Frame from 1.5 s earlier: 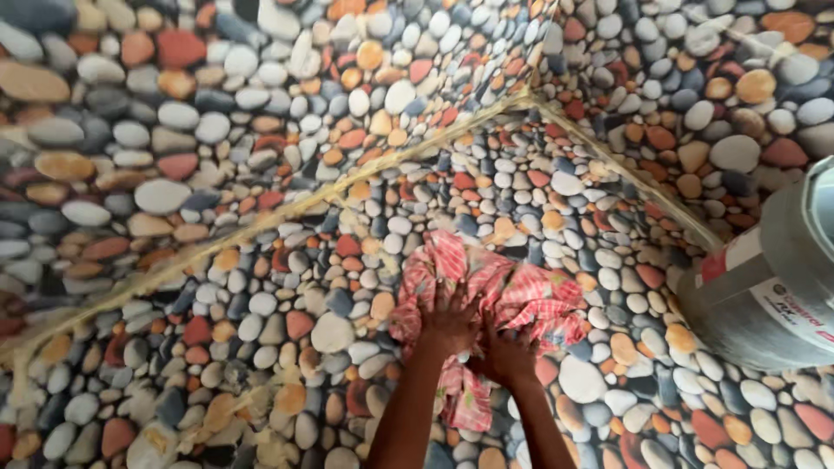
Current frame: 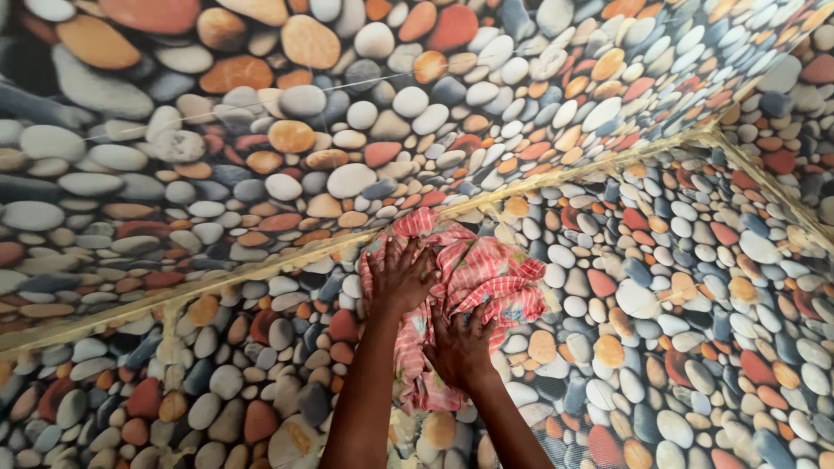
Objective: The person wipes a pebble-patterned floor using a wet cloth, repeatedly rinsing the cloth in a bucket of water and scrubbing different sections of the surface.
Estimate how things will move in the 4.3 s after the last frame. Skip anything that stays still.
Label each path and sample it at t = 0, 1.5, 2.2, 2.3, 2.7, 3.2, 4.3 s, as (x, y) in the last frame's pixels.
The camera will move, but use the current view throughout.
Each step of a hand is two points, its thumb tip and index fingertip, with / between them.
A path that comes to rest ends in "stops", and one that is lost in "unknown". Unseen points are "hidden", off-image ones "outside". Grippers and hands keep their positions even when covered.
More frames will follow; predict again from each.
pink patterned cloth: (450, 300) (432, 299) (413, 293) (406, 294) (388, 299) (359, 292) (396, 325)
left hand: (435, 274)/(426, 246) (422, 294)/(401, 260) (388, 282)/(375, 246) (379, 285)/(362, 249) (356, 288)/(340, 262) (332, 288)/(310, 274) (424, 363)/(399, 361)
right hand: (423, 349)/(438, 304) (425, 349)/(434, 308) (373, 354)/(391, 302) (367, 353)/(380, 305) (376, 381)/(370, 326) (353, 370)/(344, 336) (460, 337)/(443, 323)

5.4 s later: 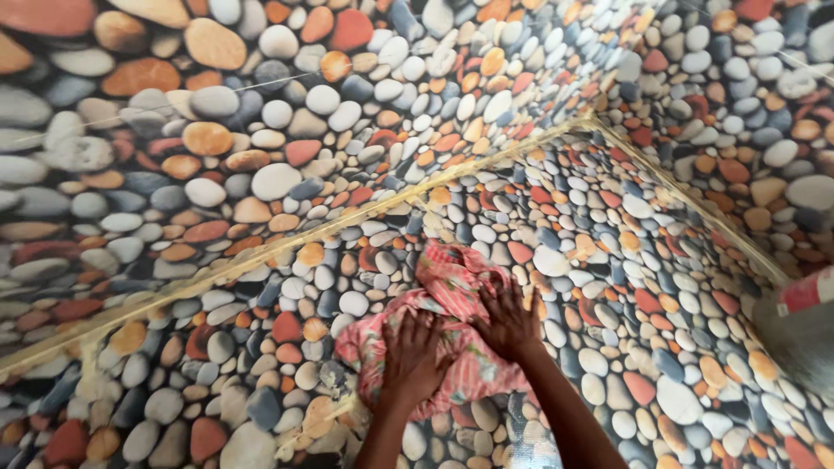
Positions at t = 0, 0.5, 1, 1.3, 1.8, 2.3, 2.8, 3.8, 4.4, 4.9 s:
pink patterned cloth: (440, 332) (457, 347) (466, 353) (462, 376) (429, 388) (353, 408) (177, 464) outside (496, 394) (574, 428)
left hand: (454, 354)/(436, 315) (468, 371)/(452, 330) (468, 374)/(447, 335) (454, 399)/(432, 361) (415, 407)/(398, 366) (330, 424)/(308, 383) outside/(108, 452) outside outside/(506, 436) outside
right hand: (469, 318)/(484, 282) (487, 339)/(502, 304) (489, 354)/(505, 320) (479, 387)/(499, 348) (432, 435)/(441, 387) outside/(354, 429) outside outside/(301, 455) (565, 400)/(549, 380) outside/(602, 455)

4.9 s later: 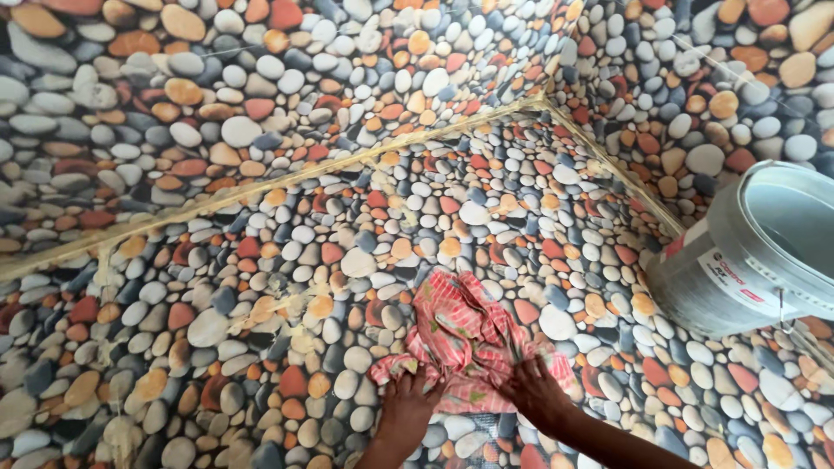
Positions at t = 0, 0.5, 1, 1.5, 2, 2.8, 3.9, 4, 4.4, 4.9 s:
pink patterned cloth: (469, 349) (481, 328) (466, 296) (469, 300) (464, 301) (494, 343) (500, 342) (498, 340) (503, 338) (504, 362)
left hand: (426, 405)/(441, 378) (430, 272)/(433, 265) (461, 297)/(460, 250) (455, 293)/(484, 258) (470, 307)/(487, 275) (490, 352)/(527, 344) (487, 349)/(532, 322) (490, 350)/(531, 323) (500, 353)/(535, 323) (515, 380)/(532, 350)
right hand: (517, 409)/(495, 377) (533, 304)/(528, 292) (494, 249)/(496, 245) (511, 302)/(509, 294) (506, 319)/(503, 308) outside (459, 360)/(502, 339) (462, 362)/(505, 338) (471, 358)/(513, 340) (495, 377)/(530, 366)

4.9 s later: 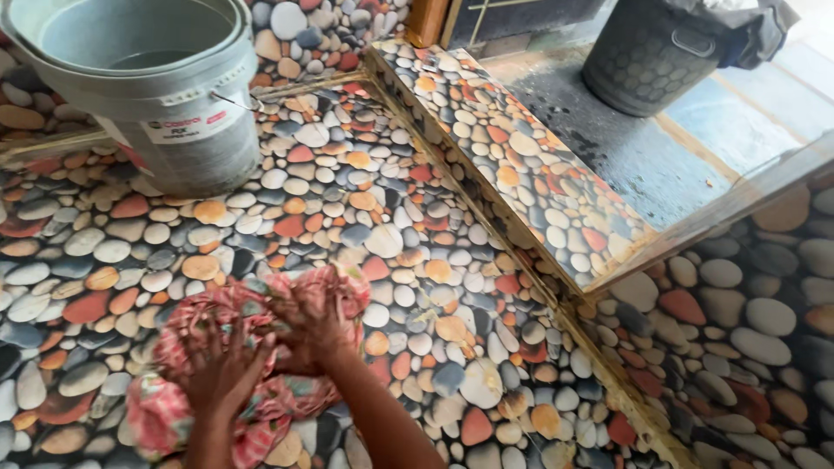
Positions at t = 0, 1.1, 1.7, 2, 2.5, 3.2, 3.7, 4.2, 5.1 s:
pink patterned cloth: (250, 358) (485, 326) (521, 377) (527, 398) (448, 422) outside (438, 385) (454, 347) (439, 327)
left hand: (275, 344)/(241, 315) (501, 363)/(498, 318) (535, 424)/(534, 368) (530, 444)/(531, 386) (428, 445)/(437, 394) outside/(304, 453) (458, 443)/(431, 357) (455, 413)/(456, 336) (435, 381)/(451, 308)
right hand: (268, 376)/(259, 327) (492, 331)/(495, 298) (528, 385)/(538, 349) (528, 405)/(542, 369) (444, 431)/(462, 392) outside/(321, 438) (442, 381)/(443, 336) (458, 371)/(472, 332) (431, 345)/(458, 312)

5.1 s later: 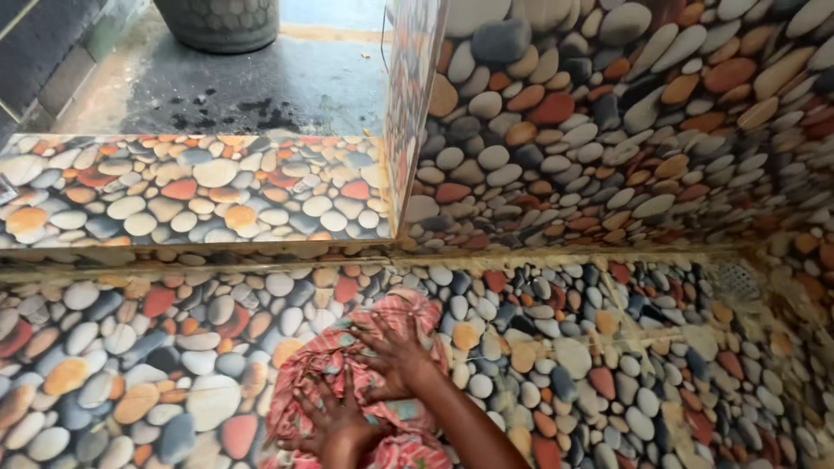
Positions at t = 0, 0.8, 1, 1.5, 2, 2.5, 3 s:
pink patterned cloth: (354, 384) (476, 313) (508, 303) (551, 334) (567, 369) (582, 417) outside
left hand: (399, 426)/(345, 361) (522, 344)/(474, 297) (549, 330)/(511, 292) (587, 369)/(551, 330) (598, 411)/(567, 365) outside/(595, 414) outside
right hand: (365, 403)/(352, 351) (492, 315)/(478, 272) (528, 299)/(514, 265) (574, 333)/(562, 300) (588, 370)/(583, 332) (601, 443)/(586, 394) outside/(739, 451)

